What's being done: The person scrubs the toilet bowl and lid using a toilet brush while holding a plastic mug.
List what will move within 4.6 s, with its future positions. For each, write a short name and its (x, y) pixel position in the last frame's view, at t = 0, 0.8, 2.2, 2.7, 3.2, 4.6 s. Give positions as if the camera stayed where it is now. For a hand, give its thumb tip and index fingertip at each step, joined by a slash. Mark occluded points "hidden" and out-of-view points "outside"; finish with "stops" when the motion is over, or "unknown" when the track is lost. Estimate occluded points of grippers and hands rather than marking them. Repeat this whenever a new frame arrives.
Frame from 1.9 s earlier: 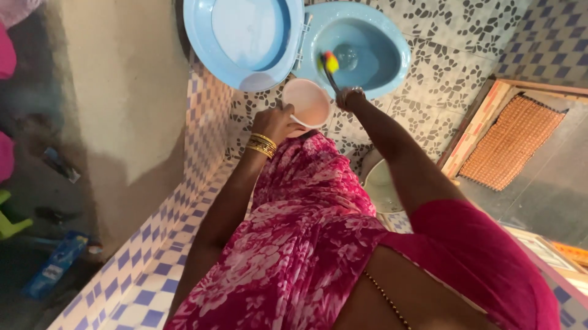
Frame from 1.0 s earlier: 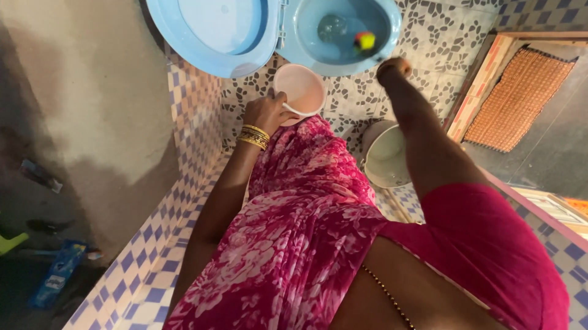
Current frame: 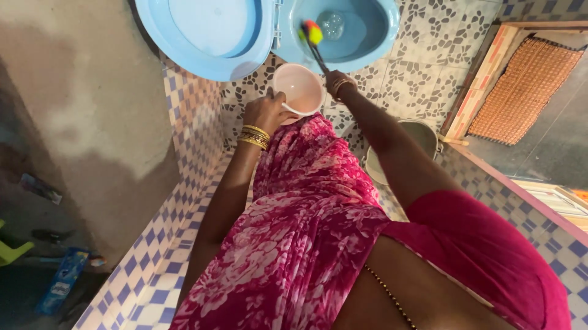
toilet brush with multicolored bristles: (317, 52) (351, 55) (371, 33) (363, 35) (328, 7) outside
right hand: (336, 90)/(336, 84) (358, 82)/(359, 77) (381, 56)/(388, 53) (369, 58)/(371, 54) (342, 17)/(338, 18) outside

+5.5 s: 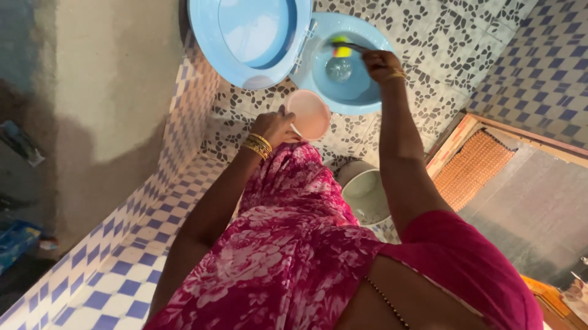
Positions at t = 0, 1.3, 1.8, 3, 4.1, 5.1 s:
toilet brush with multicolored bristles: (352, 48) (351, 48) (344, 51) (380, 65) (394, 99) (379, 104)
right hand: (368, 49)/(363, 47) (376, 36)/(375, 41) (353, 50)/(354, 49) (392, 63)/(392, 63) (398, 121)/(399, 116) (375, 129)/(375, 123)

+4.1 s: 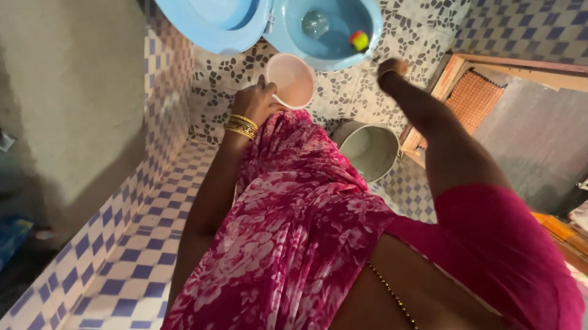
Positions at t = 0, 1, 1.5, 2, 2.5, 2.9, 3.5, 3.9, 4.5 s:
pink plastic mug: (289, 82) (288, 77) (279, 69) (285, 72) (286, 71) (286, 68) (285, 70) (289, 73) (285, 70)
toilet brush with multicolored bristles: (370, 53) (355, 60) (369, 50) (334, 75) (330, 76) (366, 66) (348, 60) (315, 28) (349, 57)
left hand: (285, 109)/(269, 91) (284, 105)/(268, 87) (277, 96)/(261, 82) (283, 98)/(267, 83) (282, 101)/(265, 82) stops
right hand: (376, 77)/(377, 71) (354, 88)/(353, 82) (389, 71)/(389, 66) (352, 99)/(353, 87) (345, 106)/(344, 96) (382, 66)/(378, 72) (342, 69)/(345, 77) (328, 44)/(332, 49) (351, 65)/(346, 67)

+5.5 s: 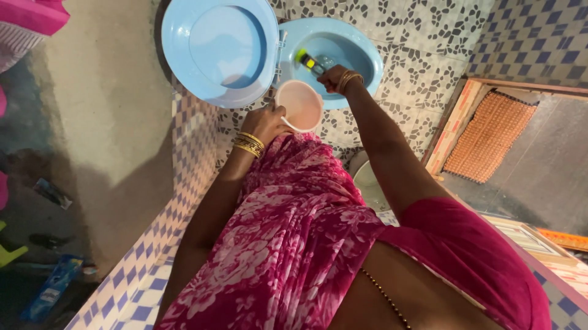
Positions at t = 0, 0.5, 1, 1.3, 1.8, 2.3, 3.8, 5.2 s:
toilet brush with multicolored bristles: (316, 68) (366, 68) (322, 63) (358, 62) (360, 61) (361, 67) (367, 70) (384, 71)
left hand: (292, 130)/(279, 115) (291, 134)/(277, 117) (292, 135)/(279, 119) (291, 134)/(278, 118) (291, 139)/(277, 121) (288, 141)/(275, 122) (286, 133)/(272, 117) (302, 130)/(289, 116)
right hand: (321, 71)/(325, 73) (376, 44)/(374, 43) (331, 77)/(329, 79) (360, 37)/(361, 38) (370, 53)/(375, 56) (384, 70)/(388, 75) (379, 55)/(381, 59) (405, 95)/(405, 88)

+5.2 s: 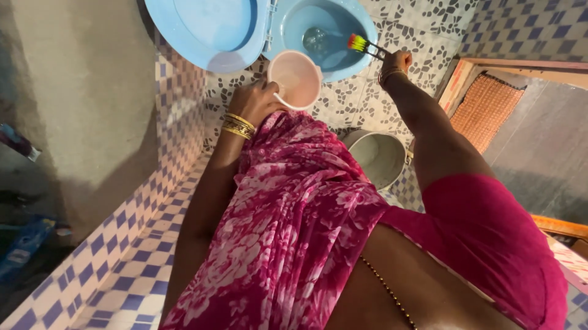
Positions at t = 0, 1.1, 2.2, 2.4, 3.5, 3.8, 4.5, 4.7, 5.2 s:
pink plastic mug: (294, 82) (270, 76) (252, 76) (251, 75) (254, 76) (254, 77) (251, 74) stops
toilet brush with multicolored bristles: (372, 50) (339, 78) (315, 67) (298, 47) (293, 50) (296, 44) (298, 45) (299, 61) (295, 52)
left hand: (286, 107)/(272, 91) (268, 102)/(253, 89) (258, 100)/(237, 90) (256, 100)/(236, 91) (256, 99)/(237, 87) (254, 100)/(238, 89) stops
right hand: (391, 76)/(393, 69) (355, 112)/(354, 105) (315, 95)/(315, 92) (298, 80)/(298, 81) (301, 93)/(305, 73) (307, 86)/(312, 68) (313, 82)/(317, 71) (314, 93)/(317, 83) (300, 95)/(301, 87)

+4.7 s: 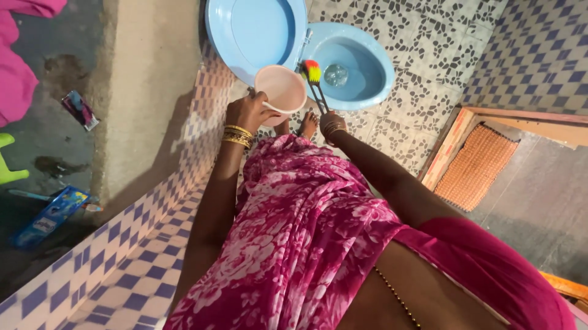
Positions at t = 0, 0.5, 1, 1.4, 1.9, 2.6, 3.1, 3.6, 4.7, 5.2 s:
pink plastic mug: (279, 93) (280, 91) (281, 91) (281, 95) (279, 94) (280, 91) (278, 91) (279, 96) (281, 109) (273, 105)
toilet brush with multicolored bristles: (317, 92) (315, 83) (316, 84) (323, 64) (324, 53) (325, 39) (329, 52) (317, 83) (347, 124) (304, 109)
left hand: (278, 113)/(264, 101) (276, 113)/(264, 102) (279, 112)/(266, 101) (278, 116)/(265, 103) (278, 115)/(263, 103) (279, 112)/(266, 99) (279, 114)/(264, 102) (279, 116)/(263, 105) (281, 125)/(266, 113) (274, 121)/(262, 108)
right hand: (327, 122)/(331, 114) (315, 121)/(316, 115) (317, 118)/(322, 107) (327, 103)/(329, 101) (319, 92)/(321, 88) (328, 87)/(331, 82) (323, 104)/(328, 96) (324, 128)/(327, 121) (354, 153)/(359, 146) (315, 146)/(317, 138)

